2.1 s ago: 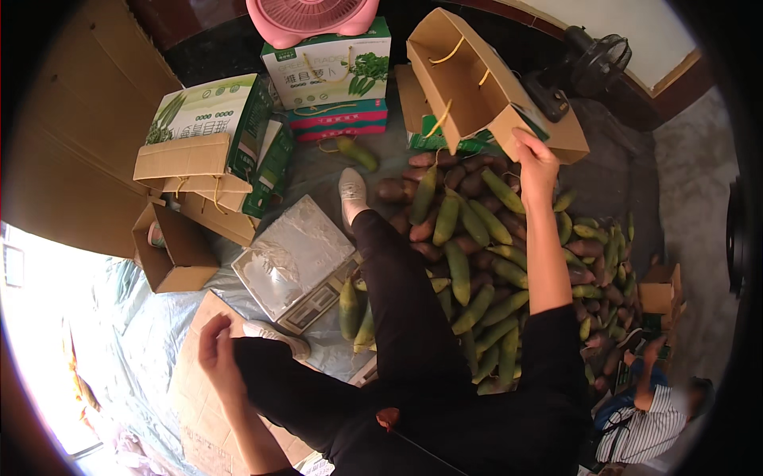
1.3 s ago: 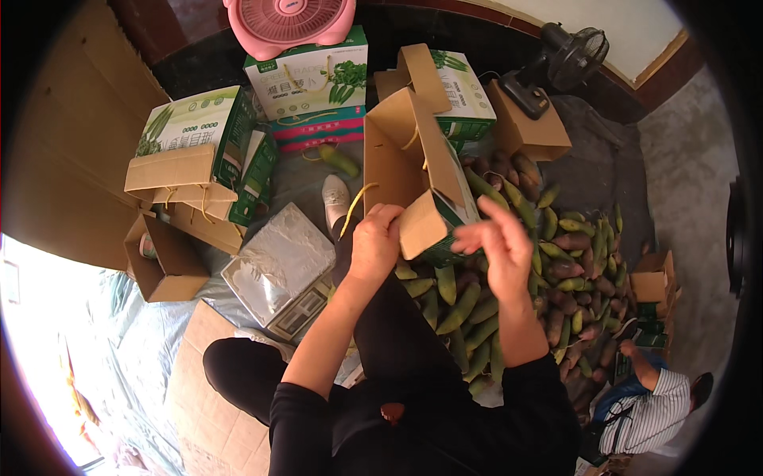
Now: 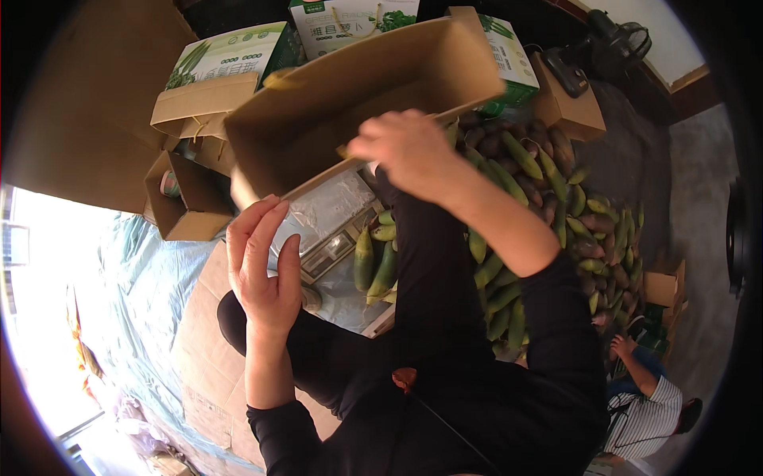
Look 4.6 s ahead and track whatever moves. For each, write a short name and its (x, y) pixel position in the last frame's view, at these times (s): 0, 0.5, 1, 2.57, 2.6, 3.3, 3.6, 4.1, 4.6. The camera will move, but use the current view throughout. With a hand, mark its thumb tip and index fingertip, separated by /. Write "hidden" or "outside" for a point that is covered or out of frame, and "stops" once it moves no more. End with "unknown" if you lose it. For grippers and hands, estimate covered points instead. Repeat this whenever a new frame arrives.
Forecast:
green and white cardboard gift box with yellow handles: (358, 113) (290, 196) (294, 210) (292, 200) (290, 201) (295, 195) (287, 202) (297, 198) (298, 197)
green radish: hidden hidden hidden (492, 191) (487, 180) (284, 202) hidden hidden hidden
green radish: (478, 222) (478, 222) (478, 222) (478, 222) (478, 222) (478, 222) (478, 222) (478, 222) (467, 210)
left hand: (286, 239)/(279, 208) (278, 258)/(272, 217) (278, 247)/(279, 229) (282, 244)/(287, 232) stops
right hand: (376, 154)/(362, 154) (292, 232)/(293, 233) (493, 213)/(494, 204) (488, 208)/(500, 184) (483, 195)/(498, 166) (285, 221)/(283, 197) (342, 169)/(341, 147) (482, 228)/(490, 218) (465, 236)/(482, 221)

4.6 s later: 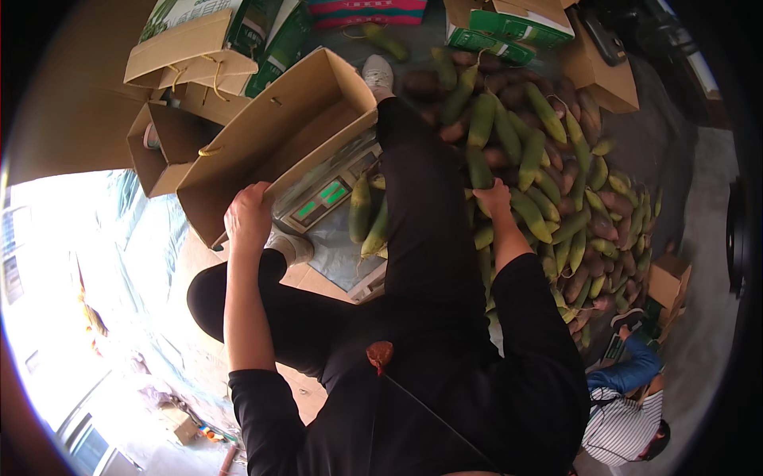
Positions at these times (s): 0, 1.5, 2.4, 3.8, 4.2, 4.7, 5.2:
green radish: (479, 169) hidden (282, 153) hidden hidden hidden hidden
green radish: (531, 217) (531, 217) (517, 205) (223, 179) (287, 156) stops
right hand: (473, 193)/(494, 178) (254, 164)/(248, 140) (516, 225)/(532, 205) (244, 182)/(230, 158) (379, 96)/(382, 81) (517, 165)/(539, 165) (519, 164)/(529, 167)

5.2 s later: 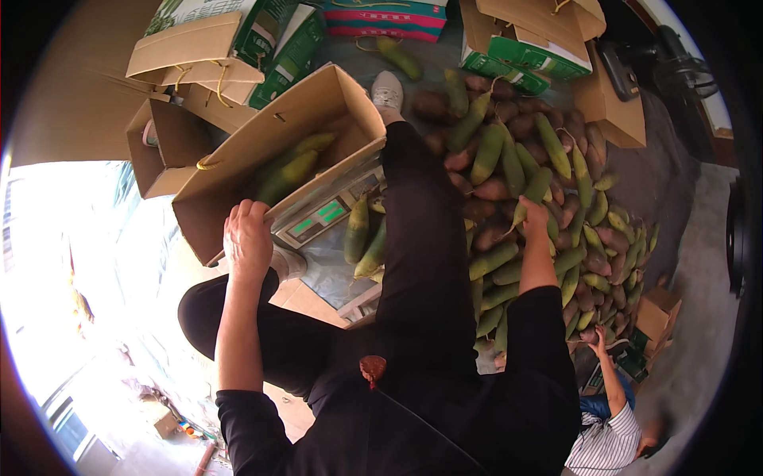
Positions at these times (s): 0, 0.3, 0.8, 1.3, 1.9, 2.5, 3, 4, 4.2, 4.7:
green radish: (533, 193) (524, 160) (337, 176) hidden hidden hidden hidden hidden hidden hidden
green radish: hidden hidden hidden hidden hidden (539, 289) (562, 237) (259, 185) (273, 181) (273, 181)
left hand: (267, 221)/(267, 212) (268, 221)/(268, 210) (268, 219)/(266, 198) (266, 222)/(261, 190) (264, 212)/(261, 187) (266, 212)/(263, 188) (265, 220)/(263, 202) (246, 215)/(245, 206) (246, 211)/(244, 203) (257, 206)/(252, 193)
right hand: (523, 196)/(533, 199) (531, 167)/(523, 165) (322, 130)/(304, 139) (304, 174)/(303, 160) (529, 254)/(546, 244) (535, 300)/(541, 291) (567, 256)/(585, 236) (267, 171)/(277, 118) (407, 161)/(422, 130) (529, 308)/(538, 309)

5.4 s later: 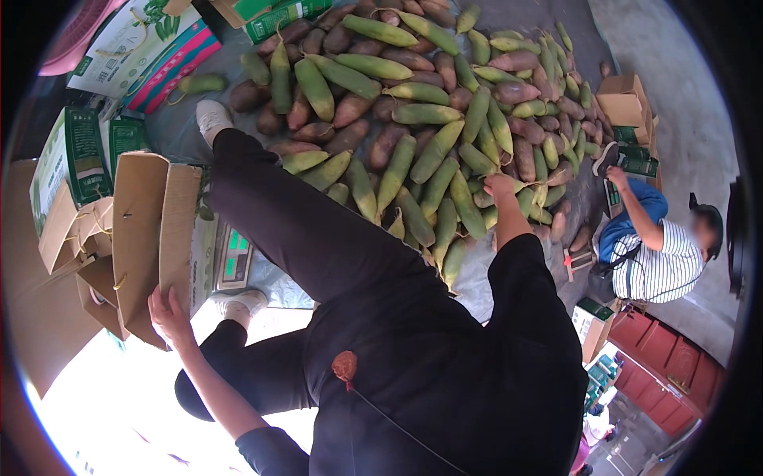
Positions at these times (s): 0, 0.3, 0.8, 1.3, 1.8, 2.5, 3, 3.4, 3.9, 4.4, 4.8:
green and white cardboard gift box with yellow handles: (161, 248) (159, 253) (168, 232) (170, 227) (165, 223) (158, 247) (160, 248) (159, 249) (166, 233) stops
green radish: hidden (485, 184) (461, 119) (132, 97) (165, 180) hidden hidden hidden (172, 202) stops
green radish: (500, 126) (500, 126) (500, 126) (500, 126) (500, 126) (500, 126) (500, 126) (501, 117) (453, 90) (109, 173) (156, 269)
left hand: (169, 289)/(160, 282) (167, 295)/(158, 287) (178, 289)/(169, 282) (179, 287)/(171, 277) (173, 285)/(165, 277) (168, 290)/(160, 286) (167, 292)/(160, 293) (169, 294)/(161, 290) (174, 294)/(165, 283) (157, 299)/(154, 296) (160, 304)/(159, 304)
right hand: (488, 174)/(489, 172) (493, 152)/(494, 147) (501, 77)/(504, 70) unknown

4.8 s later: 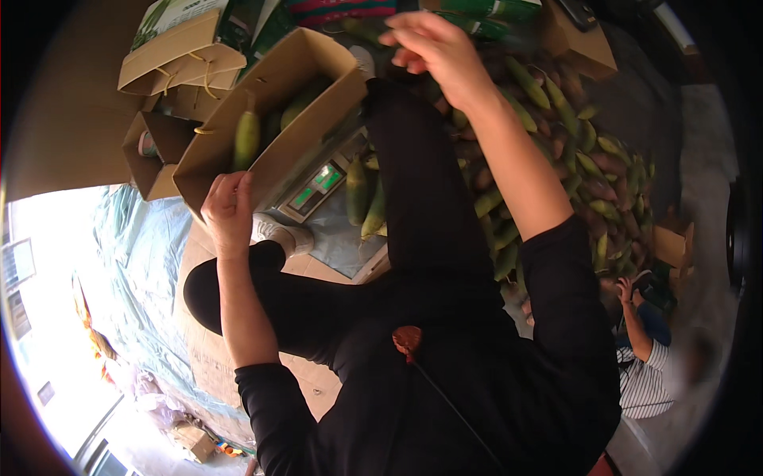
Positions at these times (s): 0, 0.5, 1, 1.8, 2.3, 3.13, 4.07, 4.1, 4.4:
green and white cardboard gift box with yellow handles: (272, 125) (271, 124) (260, 131) (268, 124) (268, 124) (272, 127) (214, 244) (217, 257) (268, 342)
left hand: (248, 175)/(246, 174) (241, 170)/(241, 170) (224, 176)/(227, 173) (175, 182)/(165, 174) (161, 193)/(145, 195) (210, 193)/(206, 207) (210, 320)/(218, 324) (217, 331)/(224, 333) (277, 398)/(281, 399)
right hand: (408, 31)/(397, 30) (492, 206)/(490, 206) (467, 216)/(465, 215) (479, 178)/(475, 179) (463, 64)/(458, 63) (333, 63)/(348, 52) (204, 169)/(211, 150) (207, 183)/(211, 168) (257, 297)/(259, 292)

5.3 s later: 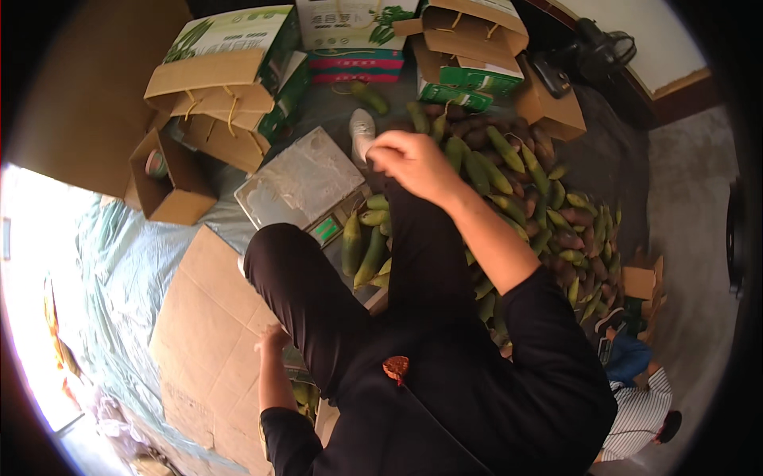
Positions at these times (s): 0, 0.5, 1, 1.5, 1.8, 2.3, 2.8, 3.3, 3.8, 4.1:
green and white cardboard gift box with yellow handles: (304, 405) (274, 417) hidden hidden hidden hidden hidden hidden hidden hidden
green and white cardboard gift box with yellow handles: (471, 38) (471, 38) (471, 38) (471, 38) (471, 35) (475, 33) (491, 68) (507, 55) (450, 54) (355, 87)
left hand: (291, 338)/(279, 332) (292, 385)/(287, 383) (279, 368)/(278, 368) (268, 227)/(265, 207) (274, 232)/(272, 214) (275, 222)/(272, 207) (268, 229)/(267, 213) (260, 239)/(257, 224) (260, 242)/(249, 213) (293, 242)/(278, 189)
right hand: (379, 156)/(377, 157) (454, 191)/(454, 192) (442, 159)/(440, 162) (438, 85)/(435, 85) (444, 56)/(444, 56) (468, 52)/(471, 54) (532, 114)/(532, 110) (571, 54)/(566, 47) (563, 9)/(556, 1) outside

